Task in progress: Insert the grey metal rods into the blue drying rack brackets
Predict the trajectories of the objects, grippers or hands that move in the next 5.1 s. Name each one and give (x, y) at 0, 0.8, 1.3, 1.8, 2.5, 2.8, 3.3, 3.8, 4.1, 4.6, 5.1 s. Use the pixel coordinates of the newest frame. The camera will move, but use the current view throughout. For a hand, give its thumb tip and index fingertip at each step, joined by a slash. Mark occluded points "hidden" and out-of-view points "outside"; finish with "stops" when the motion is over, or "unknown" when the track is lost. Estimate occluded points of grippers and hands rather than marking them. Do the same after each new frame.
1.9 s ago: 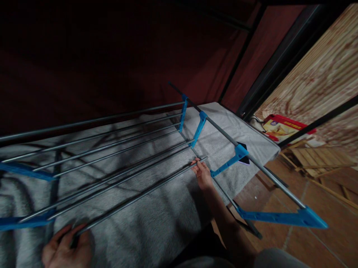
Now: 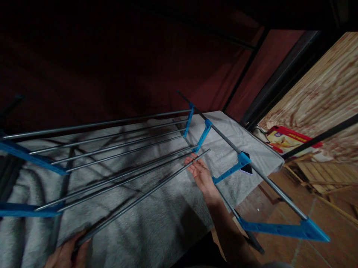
right hand: (194, 160)/(193, 156) (189, 158)/(190, 162) (191, 160)/(191, 158) (188, 163)/(189, 159) (186, 162)/(187, 160) (180, 164)/(181, 159) (184, 165)/(187, 164) (189, 172)/(191, 169) (190, 173)/(191, 171) (189, 173)/(191, 173) (189, 172)/(191, 174)

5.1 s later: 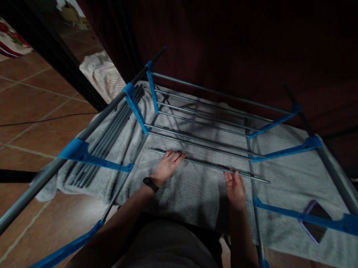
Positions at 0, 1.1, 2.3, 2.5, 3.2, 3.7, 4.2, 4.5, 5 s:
grey metal rod: (202, 164) (200, 164) (198, 162) (198, 162) (198, 163) (198, 161) (195, 159) (192, 158) (182, 149)
left hand: (176, 162)/(186, 156) (177, 162)/(184, 159) (180, 160)/(182, 157) (182, 162)/(182, 157) (164, 155)/(167, 152) (151, 148)/(147, 144) (137, 135)/(136, 133) (120, 127)/(115, 124) (167, 137)/(164, 124)
right hand: (236, 171)/(235, 174) (235, 172)/(235, 175) (236, 173)/(237, 171) (237, 172)/(237, 173) (238, 172)/(237, 172) (237, 172)/(237, 172) (242, 174)/(242, 173) (245, 177)/(249, 178) (235, 175)/(238, 174)

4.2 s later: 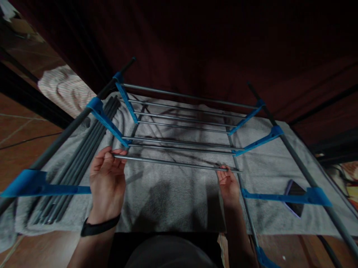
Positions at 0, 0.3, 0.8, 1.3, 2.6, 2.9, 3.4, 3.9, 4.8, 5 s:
grey metal rod: (180, 165) (175, 165) (164, 158) (152, 149) (177, 112) (192, 137) (196, 147) (187, 154) (179, 165) (179, 167)
left hand: (113, 152)/(111, 150) (85, 148)/(78, 146) (140, 150)/(137, 137) (171, 155)/(168, 142) (168, 161)/(168, 152) (171, 163)/(173, 161) (170, 166)/(171, 163) (166, 168)/(166, 164) (165, 173)/(166, 167) (165, 173)/(167, 167)
right hand: (228, 170)/(228, 169) (232, 173)/(235, 173) (222, 173)/(225, 171) (212, 173)/(209, 170) (196, 176)/(193, 175) (199, 174)/(195, 173) (202, 171)/(199, 171) (210, 167)/(206, 167) (236, 162)/(234, 159) (237, 162)/(236, 160)

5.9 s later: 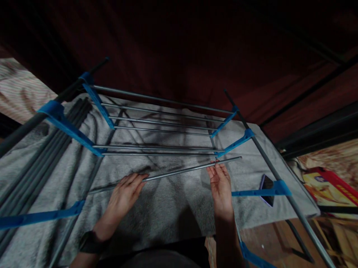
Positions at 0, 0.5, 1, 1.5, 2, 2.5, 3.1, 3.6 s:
grey metal rod: (163, 176) (169, 175) (169, 174) (172, 173) (173, 171) (173, 171) (172, 170) (168, 169)
left hand: (144, 183)/(148, 177) (139, 183)/(144, 178) (135, 182)/(139, 178) (126, 181)/(132, 177) (124, 179)/(128, 172) (120, 180)/(129, 171) (120, 180)/(127, 170) (117, 177)/(117, 172)

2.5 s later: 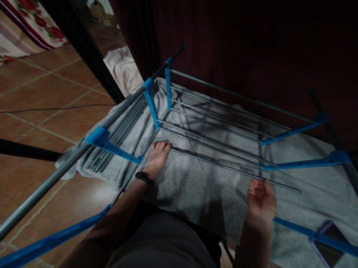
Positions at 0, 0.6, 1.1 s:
left hand: (166, 151)/(173, 146) (166, 151)/(171, 145) (165, 147)/(165, 144)

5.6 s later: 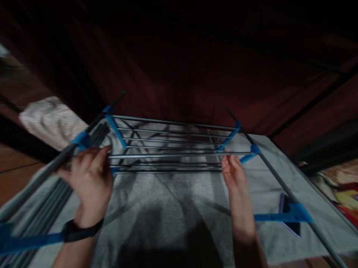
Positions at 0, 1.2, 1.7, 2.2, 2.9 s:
grey metal rod: (176, 155) (170, 151) (169, 150) (178, 151) (181, 153)
left hand: (106, 159)/(109, 148) (113, 158)/(125, 141) (78, 150)/(77, 126) (101, 114)/(101, 121) (85, 157)/(96, 144)
right hand: (230, 155)/(232, 157) (166, 158)/(161, 147) (168, 155)/(158, 149) stops

